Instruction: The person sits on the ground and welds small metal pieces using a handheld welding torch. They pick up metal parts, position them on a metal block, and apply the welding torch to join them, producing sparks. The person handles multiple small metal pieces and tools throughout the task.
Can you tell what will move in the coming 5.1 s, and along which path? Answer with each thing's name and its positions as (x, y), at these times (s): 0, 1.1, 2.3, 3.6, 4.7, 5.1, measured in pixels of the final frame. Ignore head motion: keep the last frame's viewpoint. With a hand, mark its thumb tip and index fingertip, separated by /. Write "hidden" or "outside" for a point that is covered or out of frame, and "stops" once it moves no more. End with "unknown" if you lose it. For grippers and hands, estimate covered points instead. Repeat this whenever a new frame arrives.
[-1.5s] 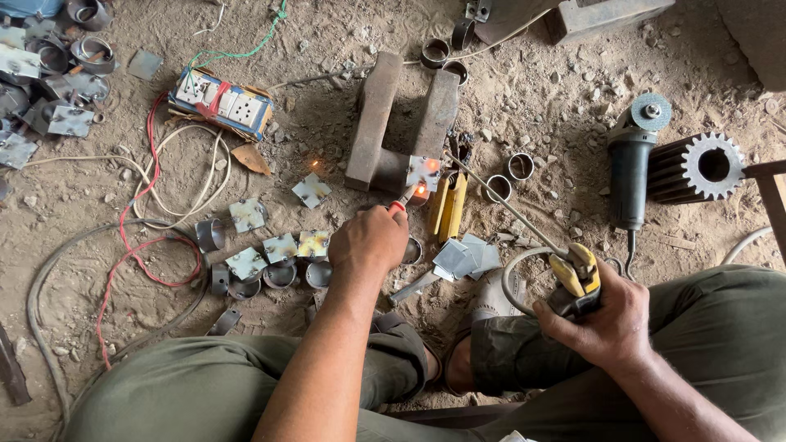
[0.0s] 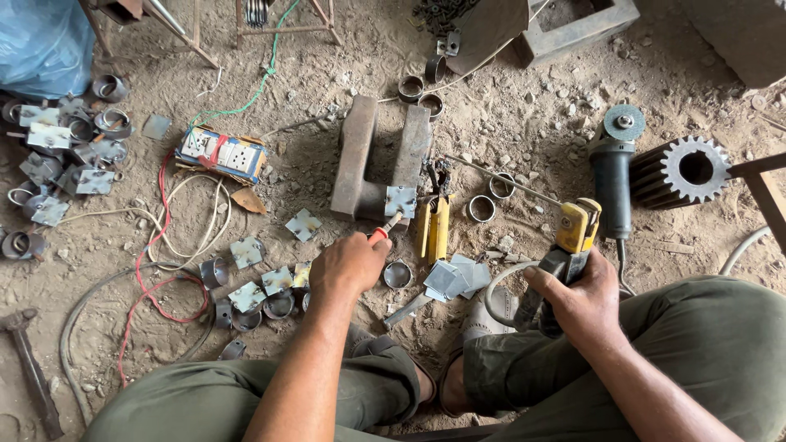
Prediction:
red-handled pliers: (383, 230) (381, 190) (326, 236) (292, 211) (296, 215) (289, 234)
yellow and black welding electrode holder: (570, 246) (618, 312) (634, 350) (572, 200) (533, 205) (533, 205)
left hand: (386, 244)/(373, 253) (379, 192)/(349, 201) (319, 237)/(300, 232) (288, 226)/(277, 234) (291, 231)/(276, 247) (286, 250)/(279, 240)
right hand: (530, 272)/(552, 267) (535, 274)/(556, 264) (538, 277)/(564, 269) (562, 188)/(567, 192) (477, 152)/(482, 139) (445, 122)/(432, 125)

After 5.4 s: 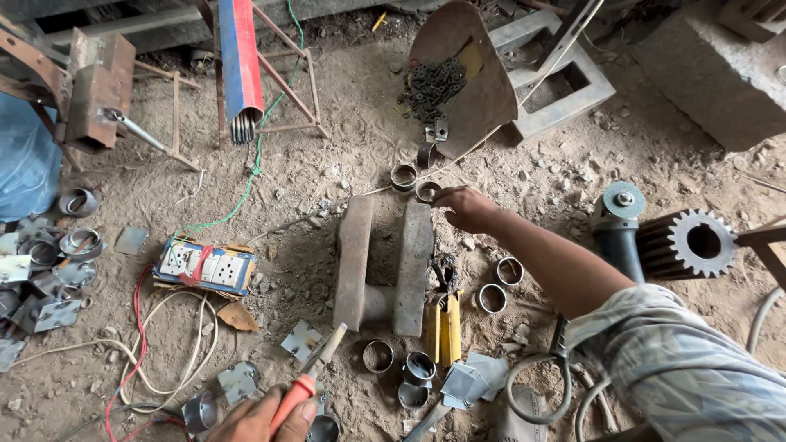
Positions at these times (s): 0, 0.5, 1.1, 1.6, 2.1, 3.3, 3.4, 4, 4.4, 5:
red-handled pliers: (307, 379) (321, 344) (330, 363) (330, 356) (331, 361) (341, 350) (341, 347) (334, 351) (322, 345) (326, 350)
steel ring with holes: (429, 193) (475, 221) (478, 311) (508, 281) (505, 300) (419, 293) (421, 295) (420, 296) (417, 274) (428, 308)
left hand: (304, 403)/(292, 379) (322, 371)/(300, 377) (333, 388)/(312, 397) (330, 382)/(309, 394) (332, 383)/(309, 399) (346, 372)/(324, 384) (346, 370)/(321, 384) (340, 371)/(315, 388) (325, 366)/(302, 388) (330, 371)/(309, 386)
right hand: (446, 211)/(431, 208) (510, 249)/(503, 251) (521, 331)/(504, 295) (529, 289)/(519, 295) (525, 297)/(514, 306) (417, 312)/(417, 254) (417, 312)/(418, 255) (419, 303)/(417, 251) (442, 263)/(421, 219) (435, 302)/(410, 230)

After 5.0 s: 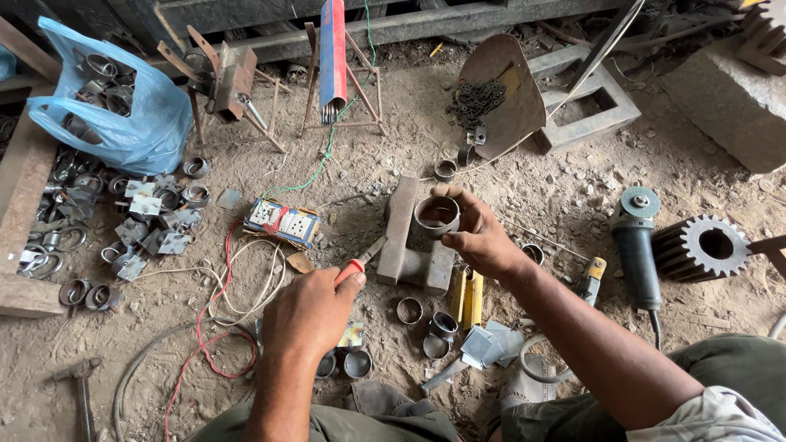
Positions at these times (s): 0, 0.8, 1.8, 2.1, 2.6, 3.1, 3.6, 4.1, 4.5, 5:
red-handled pliers: (357, 264) (355, 262) (359, 265) (359, 248) (365, 251) (363, 253) (354, 250) (356, 251) (361, 250) (362, 253)
steel ring with holes: (437, 216) (446, 257) (439, 263) stops
square metal plate: hidden hidden hidden (493, 331) (477, 333) (493, 306) (462, 260) (444, 260) stops
left hand: (360, 276)/(341, 292) (360, 275)/(340, 290) (361, 279)/(340, 292) (364, 265)/(345, 267) (368, 270)/(346, 276) (366, 272)/(343, 277) (357, 266)/(336, 275) (361, 268)/(340, 273) stops
right hand: (444, 238)/(432, 190) (443, 276)/(450, 244) (456, 274)/(458, 226) (505, 302)/(507, 295) (487, 328)/(486, 322) (499, 299)/(501, 297) (477, 258)/(476, 264) (459, 261)/(465, 264) (444, 285)/(455, 258) (445, 279)/(459, 240)

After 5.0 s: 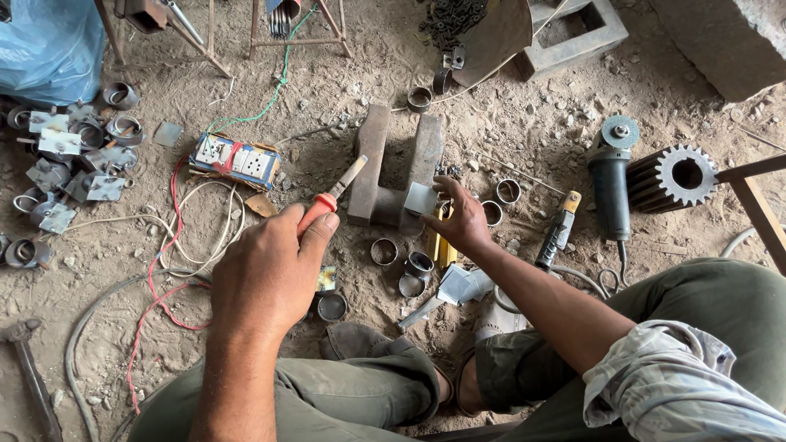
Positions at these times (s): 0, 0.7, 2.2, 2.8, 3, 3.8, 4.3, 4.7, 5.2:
red-handled pliers: (329, 199) (331, 202) (364, 210) stops
left hand: (333, 219)/(311, 227) (336, 222)/(313, 233) (368, 222)/(352, 233) (371, 221)/(354, 232) (371, 220)/(354, 232) stops

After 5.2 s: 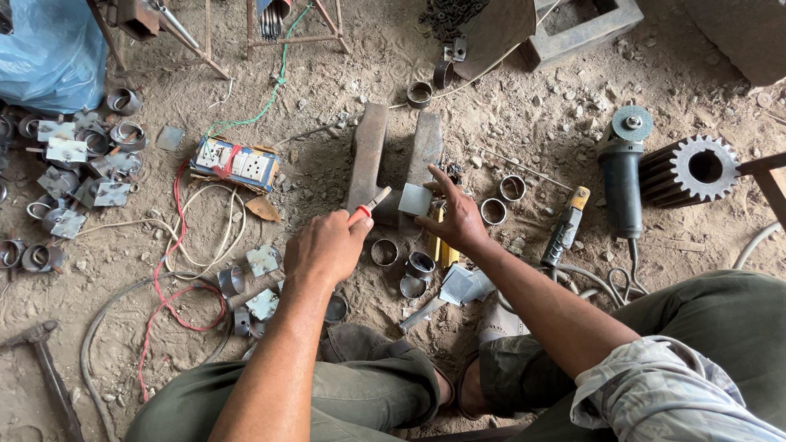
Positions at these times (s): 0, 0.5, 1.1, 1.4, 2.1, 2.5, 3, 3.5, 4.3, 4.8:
red-handled pliers: (366, 210) (366, 211) (385, 227) (389, 220) stops
yellow and black welding electrode holder: (566, 225) (566, 225) (566, 225) (566, 225) (571, 213) (585, 198) (667, 215) (579, 288) (556, 296) (557, 297)
left hand: (368, 222)/(354, 236) (368, 223)/(353, 236) (384, 242)/(371, 254) (392, 235)/(376, 244) (392, 232)/(379, 245) (394, 227)/(382, 240) (395, 227)/(381, 240) (395, 230)/(381, 240) (395, 232)/(382, 245) (393, 231)/(383, 235)
right hand: (417, 223)/(432, 165) (418, 224)/(433, 167) (452, 204)/(483, 156) (526, 204)/(564, 190) (551, 224)/(564, 240) (580, 202)/(571, 214) (607, 264)/(660, 245) (528, 317)/(547, 287) (520, 326)/(532, 285) (522, 329)/(539, 294)

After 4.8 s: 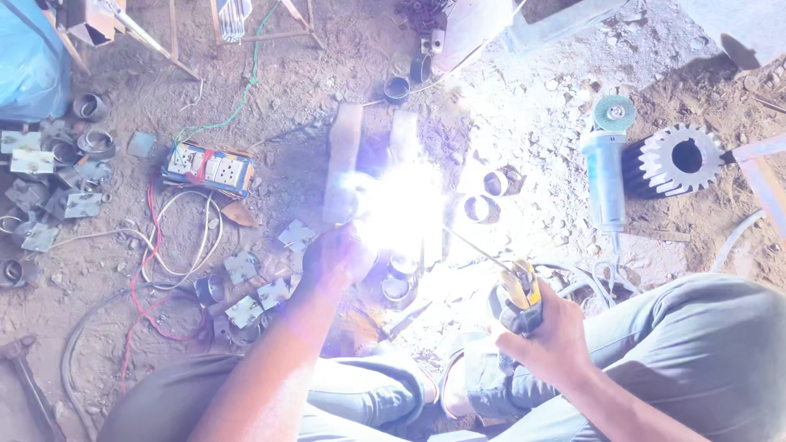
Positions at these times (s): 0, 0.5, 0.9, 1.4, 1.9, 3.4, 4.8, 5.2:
yellow and black welding electrode holder: (521, 302) (523, 303) (522, 305) (522, 304) (521, 304) (532, 299) (548, 290) (536, 287)
right hand: (497, 328)/(514, 293) (496, 327)/(513, 289) (496, 329)/(510, 286) (497, 329)/(512, 286) (495, 331)/(510, 290) (501, 324)/(522, 287) (514, 312)/(538, 290) (506, 312)/(525, 283)

